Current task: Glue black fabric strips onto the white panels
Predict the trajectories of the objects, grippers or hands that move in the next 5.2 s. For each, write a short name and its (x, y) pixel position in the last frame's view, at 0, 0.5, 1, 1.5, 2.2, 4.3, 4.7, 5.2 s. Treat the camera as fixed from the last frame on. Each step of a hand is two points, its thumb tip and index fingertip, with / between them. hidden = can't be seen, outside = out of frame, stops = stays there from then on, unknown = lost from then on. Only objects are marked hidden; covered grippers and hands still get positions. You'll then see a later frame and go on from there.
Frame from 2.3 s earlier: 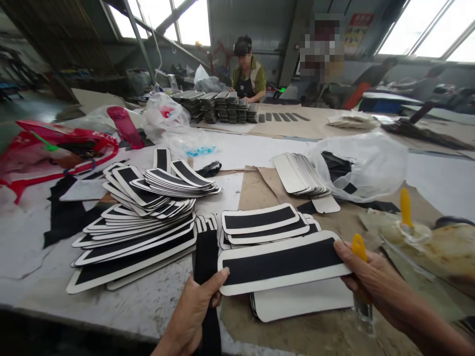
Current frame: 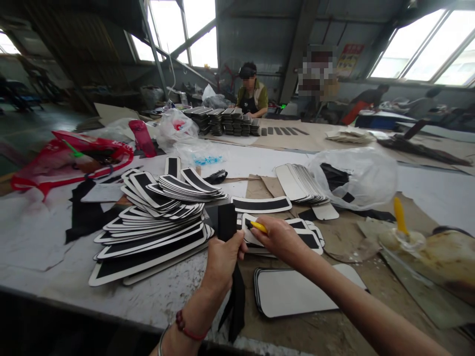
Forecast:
yellow-handled glue brush: (260, 227) (267, 224) (262, 221) (289, 205) (326, 241) (458, 302) (466, 311) (444, 307)
bunch of black fabric strips: (226, 229) (230, 232) (230, 234) (232, 213) (267, 227) (285, 251) (281, 250) (286, 252)
white panel with black strip: (291, 227) (294, 229) (296, 227) (305, 252) (290, 276) (307, 324) (300, 322) (301, 327)
left hand: (245, 230)/(246, 249) (248, 233)/(252, 252) (250, 232)/(250, 246) (255, 210)/(251, 221) (301, 237)/(292, 232) (321, 268)/(307, 264) (315, 264)/(308, 271) (318, 270)/(308, 272)
right hand: (255, 230)/(258, 233) (264, 229)/(266, 231) (253, 231)/(260, 233) (278, 214)/(285, 215) (325, 231)/(318, 212) (457, 293)/(422, 284) (441, 291)/(422, 287) (442, 283)/(416, 287)

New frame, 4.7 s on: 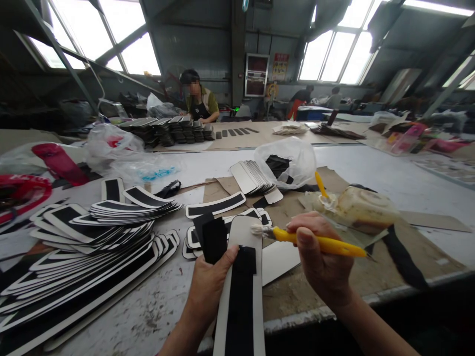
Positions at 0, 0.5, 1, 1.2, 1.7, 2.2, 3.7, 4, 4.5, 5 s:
yellow-handled glue brush: (308, 240) (300, 243) (290, 261) (291, 244) (288, 239) (255, 263) (240, 196) (243, 189) (265, 192) (302, 233)
bunch of black fabric strips: (214, 242) (220, 242) (219, 241) (225, 242) (230, 240) (156, 242) (175, 203) (178, 200) (155, 212) (168, 247)
white panel with black strip: (216, 206) (216, 206) (216, 206) (216, 206) (216, 206) (216, 206) (213, 200) (212, 199) (217, 211) (242, 252)
white panel with black strip: (240, 299) (243, 303) (241, 302) (246, 300) (249, 293) (215, 271) (225, 235) stops
left hand: (241, 245)/(242, 252) (245, 248)/(244, 253) (244, 244)/(246, 249) (250, 247)/(251, 251) (255, 249)/(254, 241) (192, 231)/(189, 234) (189, 206)/(181, 218) (189, 203)/(181, 212) (179, 215)/(172, 223) (193, 248)/(188, 245)
right hand: (298, 232)/(289, 234) (299, 227)/(289, 235) (280, 260)/(274, 251) (266, 254)/(276, 241) (264, 235)/(267, 238) (239, 273)/(249, 274) (239, 198)/(245, 200) (237, 193)/(244, 195) (249, 195)/(259, 202) (279, 233)/(288, 241)

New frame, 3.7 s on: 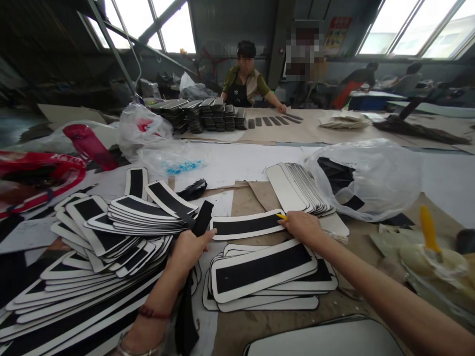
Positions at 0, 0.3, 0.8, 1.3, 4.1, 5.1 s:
yellow-handled glue brush: (282, 217) (288, 209) (371, 263) outside outside hidden
bunch of black fabric strips: (199, 223) (203, 217) (170, 262) outside outside outside
white panel with black strip: (249, 224) (247, 222) (269, 274) outside (253, 256) (253, 256)
left hand: (217, 230)/(206, 248) (217, 223)/(205, 236) (206, 276)/(193, 277) outside/(217, 342) outside outside
right hand: (280, 220)/(287, 222) (280, 214)/(288, 218) (334, 261)/(346, 272) outside outside unknown

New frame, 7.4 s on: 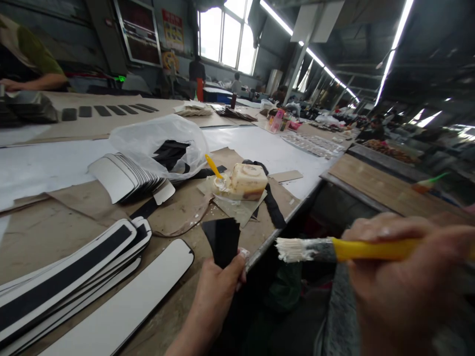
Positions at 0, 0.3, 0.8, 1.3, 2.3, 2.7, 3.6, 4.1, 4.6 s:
yellow-handled glue brush: (371, 250) (314, 237) (317, 242) (379, 254) (281, 272) (290, 277) (294, 254) (257, 270) (213, 289)
bunch of black fabric strips: (223, 244) (236, 244) (236, 247) (219, 245) (235, 258) (216, 262) (175, 272) hidden hidden
left hand: (245, 250)/(245, 265) (263, 250)/(267, 287) (270, 254)/(267, 277) (246, 259)/(240, 279) (255, 255)/(255, 290) (244, 265)/(245, 271) (205, 275)/(203, 296) unknown
right hand: (434, 255)/(381, 263) (351, 207)/(326, 224) (362, 218)/(326, 233) outside/(398, 249) (260, 270)/(256, 266) (286, 278)/(278, 273) (293, 237)/(288, 248) unknown

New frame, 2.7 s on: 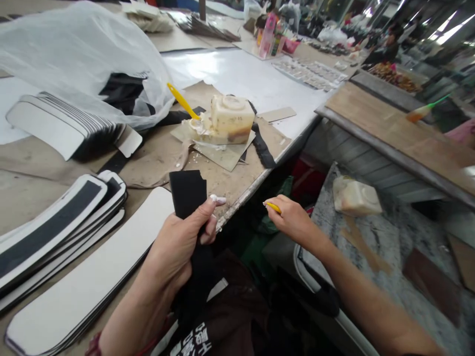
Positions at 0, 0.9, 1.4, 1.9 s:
yellow-handled glue brush: (273, 207) (277, 184) (238, 203) (194, 225)
bunch of black fabric strips: (189, 200) (141, 215) hidden hidden
left hand: (221, 199)/(225, 205) (178, 213)/(182, 231) unknown
right hand: (270, 208)/(263, 205) (276, 167)/(271, 181) unknown

